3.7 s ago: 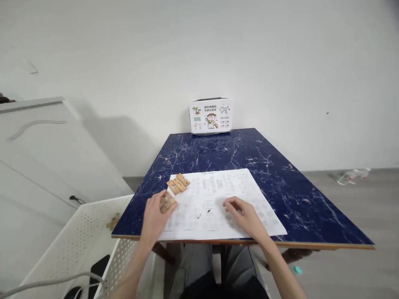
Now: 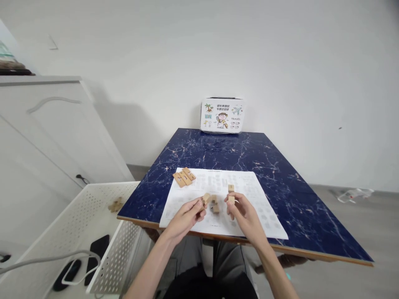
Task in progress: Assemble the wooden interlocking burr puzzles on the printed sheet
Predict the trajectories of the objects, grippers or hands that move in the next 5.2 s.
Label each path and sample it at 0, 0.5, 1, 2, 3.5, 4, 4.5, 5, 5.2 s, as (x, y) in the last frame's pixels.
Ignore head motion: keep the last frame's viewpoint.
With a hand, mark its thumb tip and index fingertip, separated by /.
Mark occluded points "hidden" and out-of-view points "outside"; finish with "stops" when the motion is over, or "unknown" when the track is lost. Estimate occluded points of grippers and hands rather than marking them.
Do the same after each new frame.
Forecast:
light notched wooden block: (205, 200) (207, 198) (210, 198) (208, 202) (209, 209) (210, 210) (210, 210) (201, 201) (201, 201)
light notched wooden block: (231, 198) (226, 198) (210, 201) (207, 204) (206, 202) (207, 202) (207, 203) (200, 195) (200, 194)
left hand: (205, 201)/(209, 208) (210, 203)/(214, 200) (213, 209)/(209, 189) (212, 212)/(208, 195) (216, 218)/(209, 198) (219, 222)/(211, 197) (219, 223)/(210, 200) (209, 208)/(198, 191) (208, 209)/(197, 191)
right hand: (229, 201)/(227, 198) (227, 205)/(230, 198) (217, 203)/(213, 202) (213, 205)/(211, 207) (213, 196)/(219, 214) (214, 195)/(219, 213) (213, 195)/(218, 214) (215, 208)/(220, 205) (215, 211)/(217, 206)

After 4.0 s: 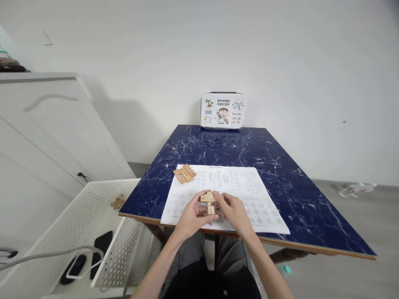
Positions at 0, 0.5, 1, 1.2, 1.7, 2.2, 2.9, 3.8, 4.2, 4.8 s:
light notched wooden block: (211, 206) (211, 206) (202, 197) stops
light notched wooden block: hidden hidden (216, 197) (215, 198) (218, 196) (212, 198) (209, 198) (207, 197) stops
light notched wooden block: (208, 198) (207, 199) (201, 191) stops
left hand: (219, 218)/(212, 193) (220, 219)/(211, 196) (210, 204)/(198, 187) (208, 205)/(198, 188) stops
right hand: (214, 191)/(219, 209) (214, 191)/(219, 210) (216, 204)/(221, 201) (216, 206)/(218, 202) (219, 198)/(222, 199) (215, 201)/(212, 198) (213, 205)/(210, 202) (215, 197)/(216, 210) (212, 192)/(211, 203) (211, 190)/(209, 204)

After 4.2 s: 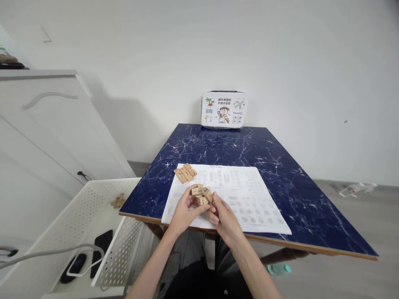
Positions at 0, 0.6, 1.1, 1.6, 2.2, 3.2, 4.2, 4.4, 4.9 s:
light notched wooden block: (203, 198) (202, 198) (205, 201) (205, 201) (205, 202) (260, 174) (268, 177) stops
light notched wooden block: (208, 196) (207, 194) (206, 196) (206, 198) (204, 200) (260, 175) (268, 177) stops
light notched wooden block: (199, 191) (199, 191) (202, 194) (203, 194) (203, 200) (260, 175) (268, 177) stops
flat wooden slat with side notch: (180, 175) (180, 175) (180, 175) (180, 175) (180, 175) (180, 175) (193, 178) (195, 182) (205, 193)
flat wooden slat with central slot: (185, 173) (185, 173) (185, 173) (185, 173) (185, 173) (185, 173) (195, 177) (197, 181) (205, 190)
flat wooden slat with side notch: (190, 169) (190, 169) (190, 169) (190, 169) (190, 169) (190, 169) (199, 175) (201, 179) (210, 188)
left hand: (208, 206)/(200, 186) (208, 206)/(200, 186) (211, 211)/(203, 188) (211, 211)/(203, 189) (211, 215)/(204, 190) (206, 202)/(205, 193) (203, 183)/(196, 167) (206, 185)/(197, 169) (214, 199)/(207, 179)
right hand: (213, 192)/(212, 203) (212, 190)/(210, 203) (211, 193)/(208, 207) (209, 194)/(202, 202) (211, 195)/(215, 210) (259, 174)/(255, 185) (244, 191)/(243, 197) stops

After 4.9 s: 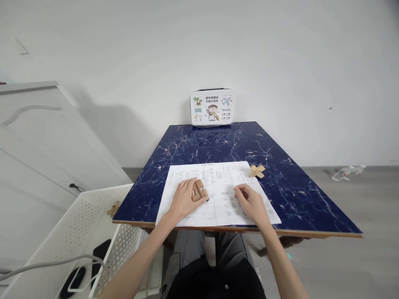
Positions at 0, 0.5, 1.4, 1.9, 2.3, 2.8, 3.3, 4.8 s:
flat wooden slat with side notch: (194, 194) (185, 199) (178, 199) (182, 201) stops
flat wooden slat with central slot: (197, 191) (193, 196) (189, 198) (189, 197) (187, 190) (190, 191) (194, 198) (194, 203)
flat wooden slat with side notch: (201, 189) (201, 194) (197, 192) (198, 190) (203, 192) (205, 196) (202, 203) (207, 206)
left hand: (207, 198)/(199, 179) (198, 209)/(191, 183) (190, 210)/(184, 185) (194, 209)/(188, 185) (190, 201)/(181, 179) (189, 205)/(187, 178) (193, 215)/(190, 182) (195, 224)/(193, 189)
right hand: (236, 188)/(236, 193) (230, 190)/(230, 194) (203, 198)/(206, 197) (206, 193)/(206, 196) (214, 193)/(215, 203) (214, 196)/(219, 206) (209, 202)/(215, 212) (215, 204)/(223, 216)

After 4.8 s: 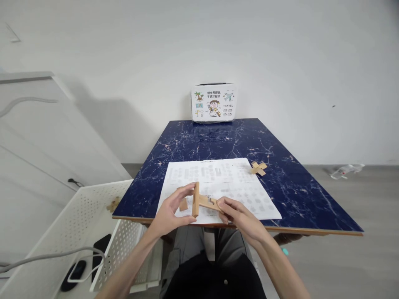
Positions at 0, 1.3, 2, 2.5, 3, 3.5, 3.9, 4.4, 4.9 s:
flat wooden slat with central slot: (196, 199) (194, 212) (204, 232) (201, 233) (195, 230) (198, 234) (195, 235) (194, 236) (192, 238)
flat wooden slat with side notch: (209, 203) (208, 214) (196, 228) (193, 229) (201, 229) (197, 231) (197, 232) stops
left hand: (196, 221)/(193, 186) (192, 244)/(192, 193) (200, 262)/(202, 205) (203, 269)/(196, 201) (200, 267)/(195, 201) (202, 267)/(199, 206) (200, 270)/(196, 207) (197, 270)/(193, 208) (196, 273)/(191, 210)
right hand: (217, 201)/(224, 213) (218, 209)/(227, 227) (209, 223)/(217, 238) (209, 223)/(217, 241) (214, 224)/(225, 241) (210, 226)/(221, 244) (210, 228)/(221, 244) stops

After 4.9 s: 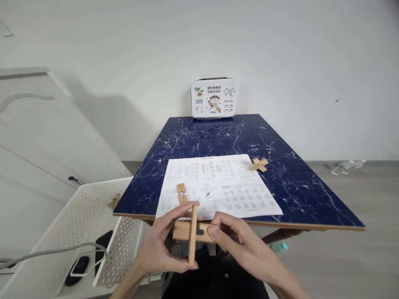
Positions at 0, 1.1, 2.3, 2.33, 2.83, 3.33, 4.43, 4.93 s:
flat wooden slat with side notch: (183, 195) (181, 196) (182, 191) (182, 190) (189, 192) (191, 204) (188, 216) (192, 222)
flat wooden slat with central slot: (193, 235) (162, 203) (161, 204) (161, 204) (177, 207) hidden (187, 207) (193, 211)
flat wooden slat with side notch: (195, 231) (167, 200) (166, 202) (166, 203) (184, 209) hidden (191, 228) (196, 232)
left hand: (196, 269)/(191, 207) (159, 197)/(169, 198) (156, 200)/(166, 200) (157, 200)/(166, 200) (177, 198)/(183, 201) unknown
right hand: (208, 226)/(221, 242) (189, 198)/(189, 204) (190, 194)/(189, 198) (191, 193)/(191, 197) (200, 190)/(194, 194) (202, 196)/(195, 198) (199, 211)/(199, 210) (205, 218)/(204, 219)

